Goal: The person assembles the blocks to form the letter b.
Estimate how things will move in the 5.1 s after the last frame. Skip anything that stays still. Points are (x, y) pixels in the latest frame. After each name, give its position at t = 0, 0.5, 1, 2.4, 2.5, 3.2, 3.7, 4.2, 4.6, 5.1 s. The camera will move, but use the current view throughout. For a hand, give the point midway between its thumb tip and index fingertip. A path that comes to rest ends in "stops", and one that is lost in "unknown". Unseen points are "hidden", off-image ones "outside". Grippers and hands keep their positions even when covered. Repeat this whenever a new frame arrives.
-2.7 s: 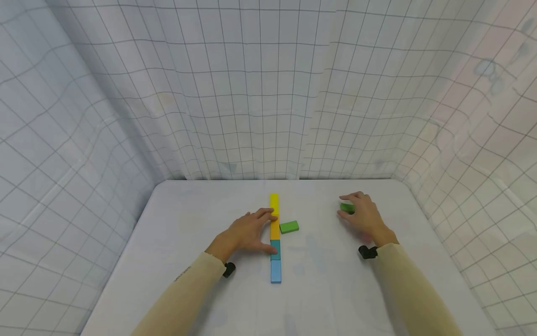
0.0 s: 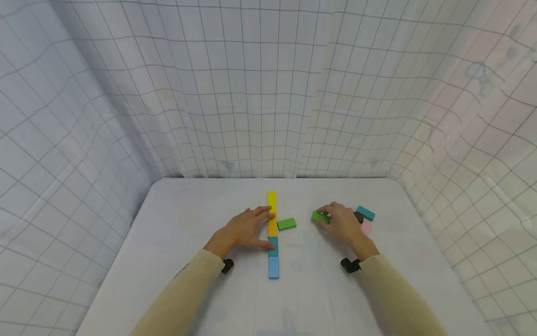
green block: (321, 218) (311, 224) (307, 225) stops
right hand: (309, 217) (300, 223) (295, 224) (299, 222) (301, 221) (322, 217) (335, 214) (342, 215) stops

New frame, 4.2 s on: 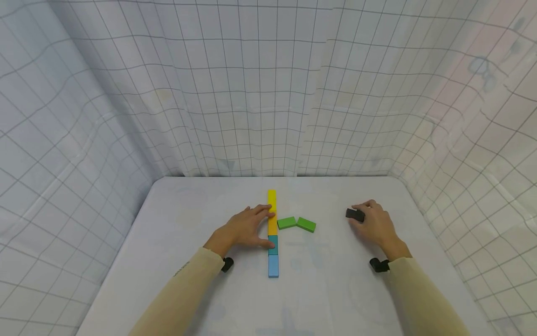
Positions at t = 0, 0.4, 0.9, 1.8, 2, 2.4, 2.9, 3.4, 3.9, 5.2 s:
black block: (355, 215) (355, 215) (354, 216) (348, 212) (345, 213) (341, 217) (336, 224) (329, 231) (325, 237) (319, 239)
right hand: (343, 214) (344, 216) (343, 215) (337, 212) (334, 213) (329, 215) (323, 221) (317, 229) (311, 235) (308, 241)

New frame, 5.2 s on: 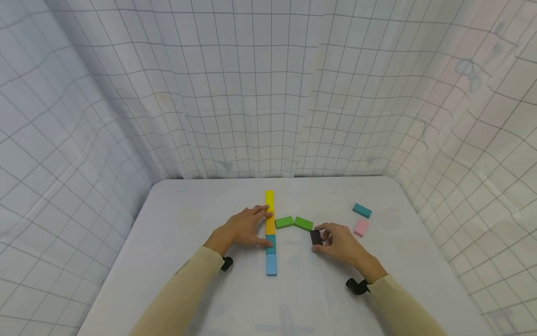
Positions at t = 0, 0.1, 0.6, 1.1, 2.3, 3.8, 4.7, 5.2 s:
pink block: (361, 228) (361, 228) (361, 228) (361, 228) (361, 228) (361, 228) (356, 228) (348, 229)
right hand: (305, 240) (305, 240) (304, 240) (312, 233) (345, 223) (349, 229) (344, 230) (336, 231)

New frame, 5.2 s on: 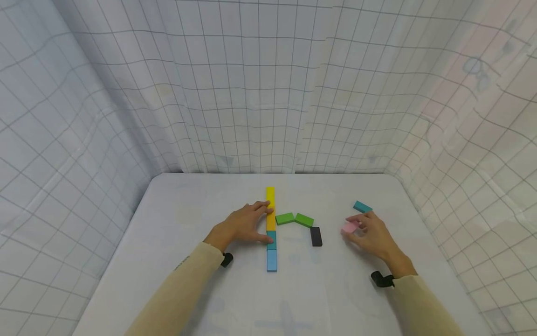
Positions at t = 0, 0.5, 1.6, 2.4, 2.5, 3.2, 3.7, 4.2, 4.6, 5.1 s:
pink block: (350, 227) (339, 229) (309, 242) (293, 256) (293, 257) (290, 259) stops
right hand: (337, 228) (327, 231) (295, 244) (279, 258) (278, 258) (279, 262) (278, 263) (277, 263) (280, 260) (295, 241)

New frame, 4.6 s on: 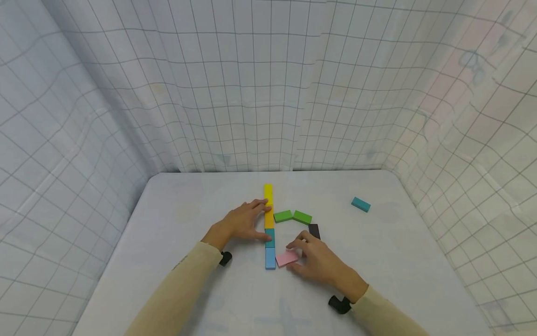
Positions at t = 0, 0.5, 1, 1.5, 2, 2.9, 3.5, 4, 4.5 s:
right hand: (279, 258) (294, 239) (313, 224) (331, 210) (343, 202) (349, 203) stops

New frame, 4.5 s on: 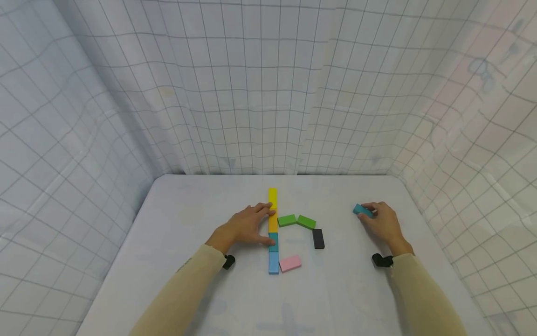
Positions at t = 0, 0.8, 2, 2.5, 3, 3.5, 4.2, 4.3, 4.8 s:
teal block: (362, 211) (352, 217) (325, 241) (318, 250) (314, 255) (312, 256) stops
right hand: (352, 210) (340, 216) (314, 242) (307, 252) (303, 256) (301, 258) (297, 259) (296, 259) (291, 264)

